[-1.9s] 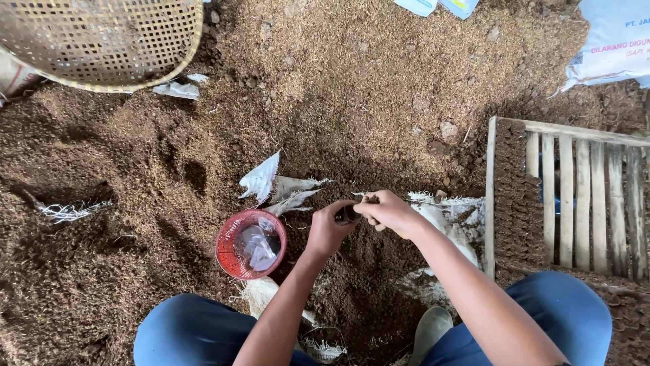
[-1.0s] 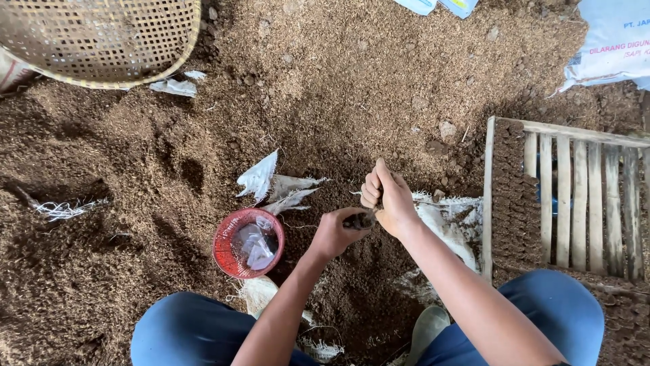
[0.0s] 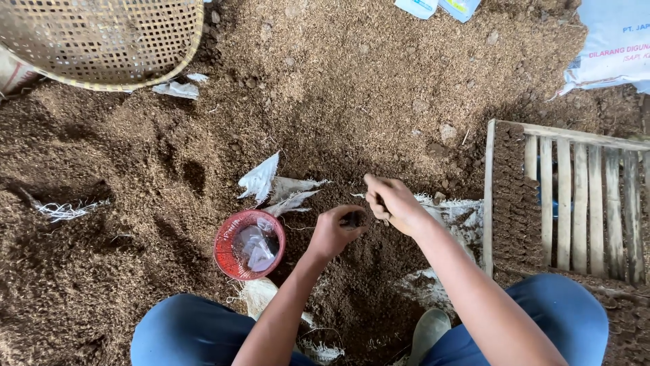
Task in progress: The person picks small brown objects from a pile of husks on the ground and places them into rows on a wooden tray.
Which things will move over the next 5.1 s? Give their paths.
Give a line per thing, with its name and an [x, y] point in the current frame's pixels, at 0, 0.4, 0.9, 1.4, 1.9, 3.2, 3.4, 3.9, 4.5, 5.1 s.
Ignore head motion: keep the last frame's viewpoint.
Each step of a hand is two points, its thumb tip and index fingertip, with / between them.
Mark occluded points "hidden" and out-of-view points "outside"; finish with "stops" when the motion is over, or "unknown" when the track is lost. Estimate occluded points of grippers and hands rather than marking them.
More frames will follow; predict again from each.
left hand: [366, 230]/[363, 210] [372, 236]/[370, 216] [366, 228]/[361, 209] [366, 231]/[365, 210] [372, 238]/[371, 216] [378, 238]/[373, 216] [376, 235]/[369, 214] [367, 223]/[359, 202] [363, 224]/[356, 203] [358, 224]/[356, 205]
right hand: [364, 177]/[374, 196] [379, 162]/[383, 191] [353, 192]/[372, 208] [366, 173]/[372, 195] [377, 167]/[383, 194] [384, 162]/[390, 191] [381, 168]/[390, 194] [361, 218]/[361, 213] [361, 218]/[362, 208] [350, 216]/[356, 204]

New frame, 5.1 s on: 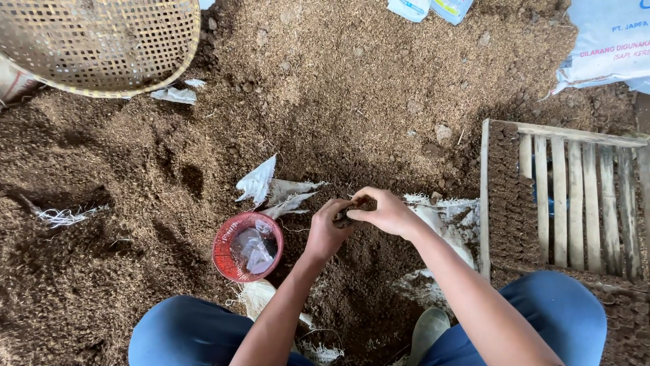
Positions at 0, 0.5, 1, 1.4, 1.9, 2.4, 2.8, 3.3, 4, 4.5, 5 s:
small soil-filled plastic seedling bag: [342, 217] [343, 214] [344, 215] [338, 213] [347, 211] [356, 220] [354, 220] [352, 219] [349, 219] [345, 213] [342, 215]
left hand: [355, 222]/[352, 203] [353, 221]/[349, 205] [351, 222]/[347, 204] [347, 220]/[343, 202] [363, 219]/[353, 197] [369, 229]/[364, 210] [370, 229]/[364, 208] [368, 227]/[360, 206] [367, 229]/[359, 208] [359, 221]/[351, 199] [358, 218]/[351, 198]
right hand: [346, 214]/[352, 203] [363, 200]/[360, 205] [362, 224]/[358, 209] [342, 247]/[336, 232] [361, 169]/[364, 188] [394, 146]/[393, 173] [391, 147]/[388, 176] [377, 152]/[381, 181] [371, 158]/[377, 184] [350, 202]/[355, 197] [344, 205]/[349, 198]

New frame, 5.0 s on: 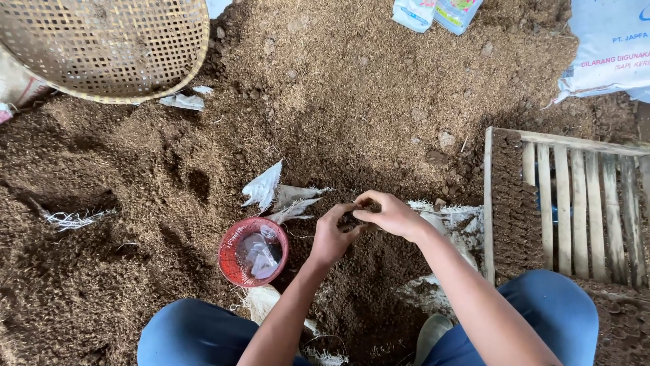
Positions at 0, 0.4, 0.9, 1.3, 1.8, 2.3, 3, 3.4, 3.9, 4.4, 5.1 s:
small soil-filled plastic seedling bag: [349, 221] [349, 220] [347, 219] [348, 219] [359, 224] [358, 222] [357, 221] [357, 221] [356, 221] [378, 189] [576, 171]
left hand: [365, 224]/[358, 204] [361, 222]/[355, 204] [360, 222]/[350, 206] [362, 223]/[351, 206] [373, 234]/[366, 214] [371, 229]/[364, 207] [370, 223]/[365, 206] [366, 223]/[364, 208] [369, 227]/[352, 212] [355, 204]/[347, 194] [455, 220]/[463, 220]
right hand: [352, 211]/[356, 204] [350, 203]/[351, 204] [376, 249]/[382, 238] [373, 195]/[371, 209] [390, 165]/[383, 191] [361, 179]/[362, 193] [354, 219]/[359, 204] [354, 224]/[359, 206] [360, 247]/[360, 210] [368, 201]/[370, 178] [565, 176]/[579, 162]

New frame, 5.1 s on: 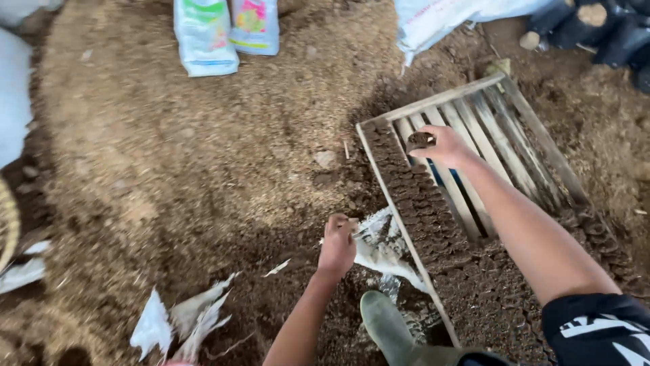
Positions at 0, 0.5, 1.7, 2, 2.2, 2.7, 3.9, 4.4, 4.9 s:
small soil-filled plastic seedling bag: [419, 141] [410, 146] [399, 156] [398, 155] [400, 157] hidden hidden hidden hidden
left hand: [348, 236]/[355, 231] [367, 206]/[372, 201] [362, 207]/[366, 206] [358, 206]/[363, 206] [357, 205]/[362, 205] [307, 228]/[301, 230] outside [173, 365]/[171, 365] [177, 350]/[182, 346]
right hand: [412, 152]/[419, 130] [404, 152]/[406, 138] [397, 152]/[398, 156] [397, 152]/[397, 156] [397, 155]/[397, 158] [380, 133]/[388, 137] [210, 335]/[212, 327] [215, 337]/[218, 328] outside/[225, 363]

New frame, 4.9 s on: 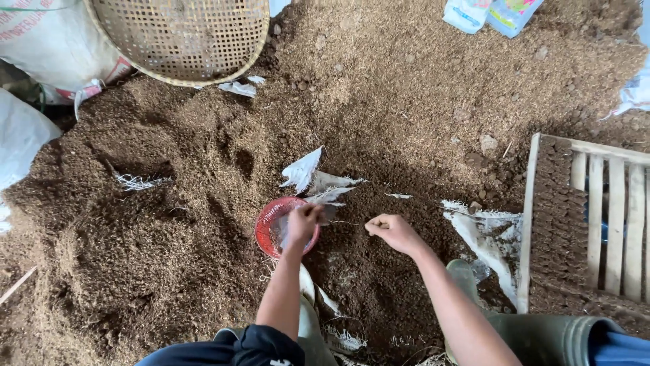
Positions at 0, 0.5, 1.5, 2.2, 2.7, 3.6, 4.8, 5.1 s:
small clear plastic seedling bag: [323, 212] [384, 204] [406, 216] [409, 212] [406, 211] [398, 213] [363, 203] [364, 202]
left hand: [325, 210]/[325, 212] [383, 198]/[380, 207] [394, 211]/[395, 207] [411, 216]/[407, 207] [398, 211]/[398, 210] [392, 213]/[391, 213] [361, 208]/[367, 201] [362, 206]/[369, 200]
right hand: [367, 229]/[368, 234] [392, 206]/[392, 204] [415, 214]/[413, 215] [414, 209]/[411, 207] [412, 210]/[412, 210] [403, 217]/[400, 213] [365, 235]/[358, 229] [351, 233]/[348, 228]

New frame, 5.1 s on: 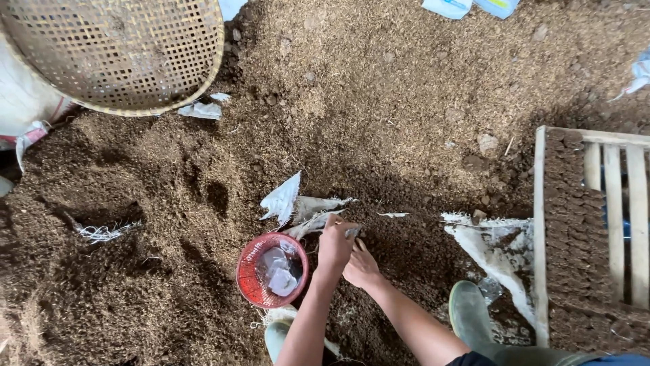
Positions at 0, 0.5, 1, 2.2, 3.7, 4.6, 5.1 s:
small clear plastic seedling bag: [352, 232] [353, 239] [371, 250] [384, 255] [381, 253] [371, 239] [372, 251]
left hand: [350, 237]/[358, 229] [349, 244]/[357, 239] [365, 256]/[368, 250] [379, 266]/[377, 260] [374, 254]/[377, 264] [368, 244]/[371, 239] [368, 257]/[369, 253]
right hand: [343, 262]/[340, 255] [350, 276]/[351, 265] [377, 239]/[382, 241] [417, 223]/[406, 246] [385, 252]/[382, 247] [371, 273]/[372, 253] [395, 235]/[393, 246]

